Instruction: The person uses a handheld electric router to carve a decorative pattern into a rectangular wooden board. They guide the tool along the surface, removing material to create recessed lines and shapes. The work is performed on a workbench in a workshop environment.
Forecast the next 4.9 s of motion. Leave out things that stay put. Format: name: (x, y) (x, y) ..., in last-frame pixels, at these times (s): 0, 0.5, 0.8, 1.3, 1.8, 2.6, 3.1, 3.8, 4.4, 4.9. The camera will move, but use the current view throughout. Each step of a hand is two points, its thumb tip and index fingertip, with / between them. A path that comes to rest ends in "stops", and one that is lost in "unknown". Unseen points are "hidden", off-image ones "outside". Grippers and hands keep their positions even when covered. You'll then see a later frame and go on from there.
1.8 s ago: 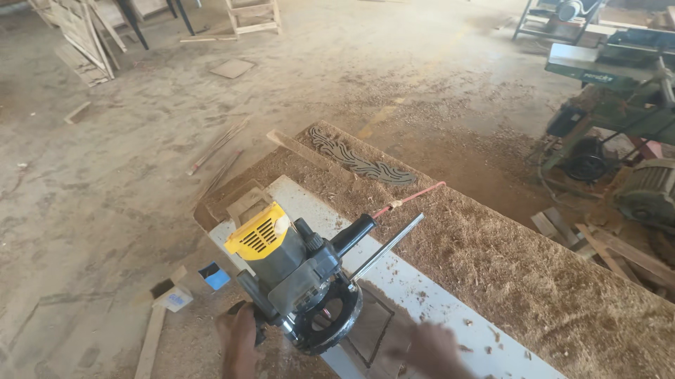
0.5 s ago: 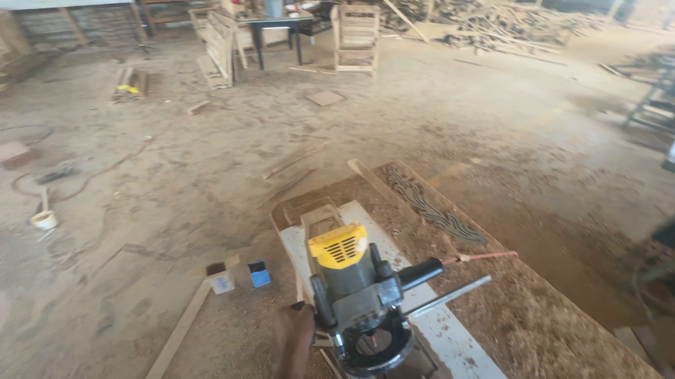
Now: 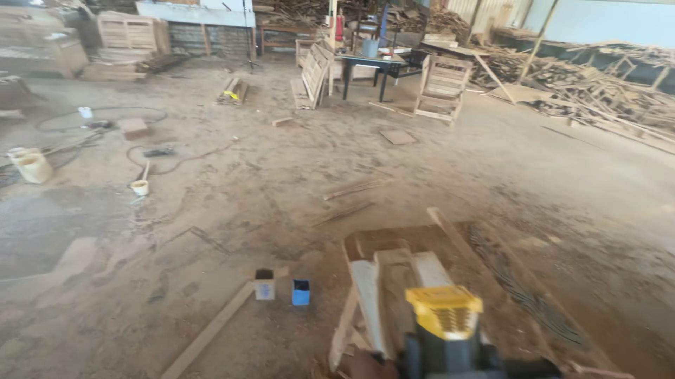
yellow and black electric router: (451, 350) (463, 338) outside outside outside outside outside outside outside outside
left hand: (382, 350)/(372, 349) (364, 337)/(358, 339) (373, 371)/(371, 377) outside outside outside outside outside outside outside

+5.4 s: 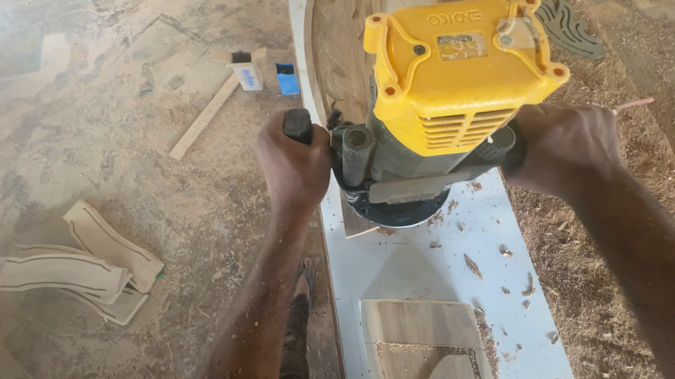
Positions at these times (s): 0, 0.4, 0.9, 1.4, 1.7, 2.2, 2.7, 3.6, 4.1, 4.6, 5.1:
yellow and black electric router: (430, 142) (440, 145) (461, 138) (478, 131) (455, 128) (420, 116) (391, 97) (438, 132) (404, 121) (387, 110) (364, 108)
left hand: (312, 129)/(306, 139) (318, 134)/(314, 146) (330, 128)/(325, 132) (342, 128)/(334, 132) (321, 123)/(317, 129) (293, 111)/(289, 123) (275, 93)/(272, 105) (306, 126)/(304, 135) (289, 113)/(288, 123) (279, 101)/(274, 115) (276, 90)/(277, 99)
right hand: (520, 144)/(529, 140) (535, 144)/(540, 141) (549, 152)/(558, 146) (535, 142)/(538, 111) (522, 138)/(521, 109) (501, 129)/(508, 115) (477, 122)/(489, 107) (509, 132)/(512, 129) (496, 134)/(507, 118) (485, 120)/(496, 113) (468, 128)/(484, 112)

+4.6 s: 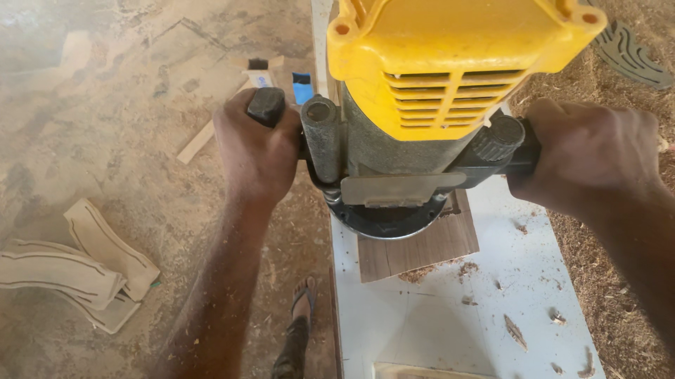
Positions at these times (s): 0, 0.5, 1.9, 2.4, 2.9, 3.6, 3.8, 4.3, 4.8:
yellow and black electric router: (413, 132) (386, 127) (296, 168) (302, 174) (312, 177) (318, 174) (323, 172) (335, 171) (368, 165)
left hand: (287, 113)/(280, 130) (284, 101)/(285, 111) (233, 146)/(228, 148) (238, 157)/(238, 161) (241, 163)/(243, 171) (243, 160)/(244, 164) (241, 164)/(245, 165) (255, 150)/(259, 147) (275, 137)/(270, 153)
right hand: (528, 150)/(543, 143) (507, 157)/(528, 140) (440, 194)/(456, 179) (447, 202)/(458, 184) (452, 201)/(463, 189) (454, 204)/(464, 184) (458, 204)/(466, 183) (463, 207)/(476, 191) (479, 213)/(491, 203)

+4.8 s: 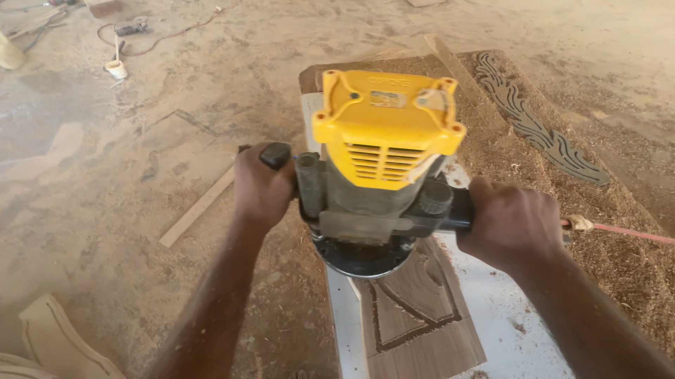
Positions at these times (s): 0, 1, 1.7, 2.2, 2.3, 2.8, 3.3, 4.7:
yellow and black electric router: (374, 184) (402, 177) (397, 176) (394, 176) (395, 178) (407, 194) (410, 228) (394, 164)
left hand: (296, 163)/(291, 176) (288, 163)/(284, 173) (282, 163)/(279, 174) (285, 159)/(280, 167) (289, 160)/(285, 169) (298, 166)/(290, 173) (296, 197)/(287, 210) (303, 145)/(298, 154)
right hand: (471, 222)/(480, 213) (494, 205)/(493, 191) (484, 198)/(482, 177) (487, 198)/(491, 190) (486, 198)/(493, 194) (496, 222)/(506, 217) (507, 238)/(511, 229) (483, 223)/(502, 210)

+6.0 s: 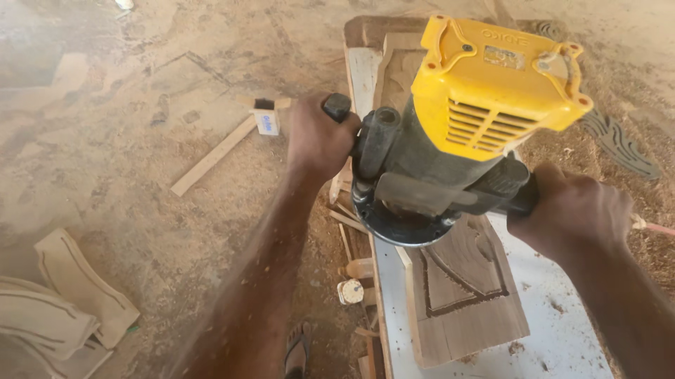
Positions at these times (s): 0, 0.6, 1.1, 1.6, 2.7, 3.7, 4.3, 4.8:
yellow and black electric router: (448, 153) (446, 142) (454, 170) (471, 193) (470, 220) (517, 255) (525, 255) (484, 226)
left hand: (350, 121)/(346, 128) (347, 112)/(342, 119) (348, 136)/(340, 144) (355, 147)/(347, 152) (367, 176)/(359, 175) (394, 212)/(388, 216) (410, 209)/(401, 216) (382, 185)/(375, 188)
right hand: (517, 204)/(540, 199) (515, 189)/(536, 187) (521, 217)/(546, 213) (535, 234)/(560, 231) (554, 247)/(575, 248) (602, 270)/(600, 256) (609, 277)/(640, 303) (580, 265)/(603, 273)

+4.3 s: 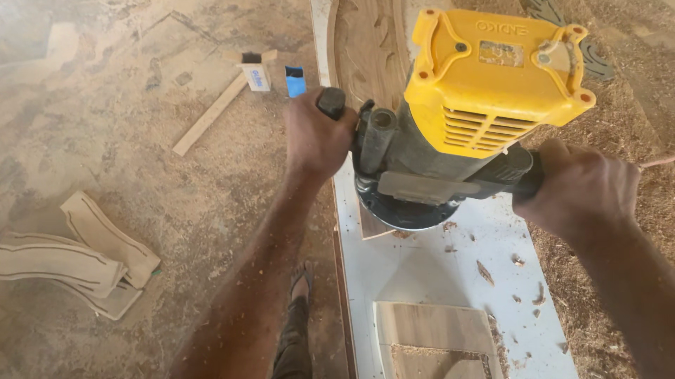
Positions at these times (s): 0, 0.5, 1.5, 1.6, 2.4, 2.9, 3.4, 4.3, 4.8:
yellow and black electric router: (448, 145) (416, 125) (466, 144) (468, 152) (454, 139) (461, 150) (464, 143) (449, 143) (447, 135)
left hand: (345, 110)/(338, 118) (320, 92)/(315, 96) (358, 103)/(350, 105) (359, 102)/(351, 104) (353, 99)/(346, 101) (353, 100)/(343, 103) (351, 98)/(343, 101) (350, 97)/(342, 98) (347, 91)/(338, 99)
right hand: (528, 163)/(551, 181) (506, 156)/(523, 160) (542, 186)/(564, 195) (541, 188)/(567, 196) (536, 184)/(557, 199) (534, 188)/(558, 207) (532, 184)/(562, 210) (527, 191)/(552, 213) (518, 187)/(548, 205)

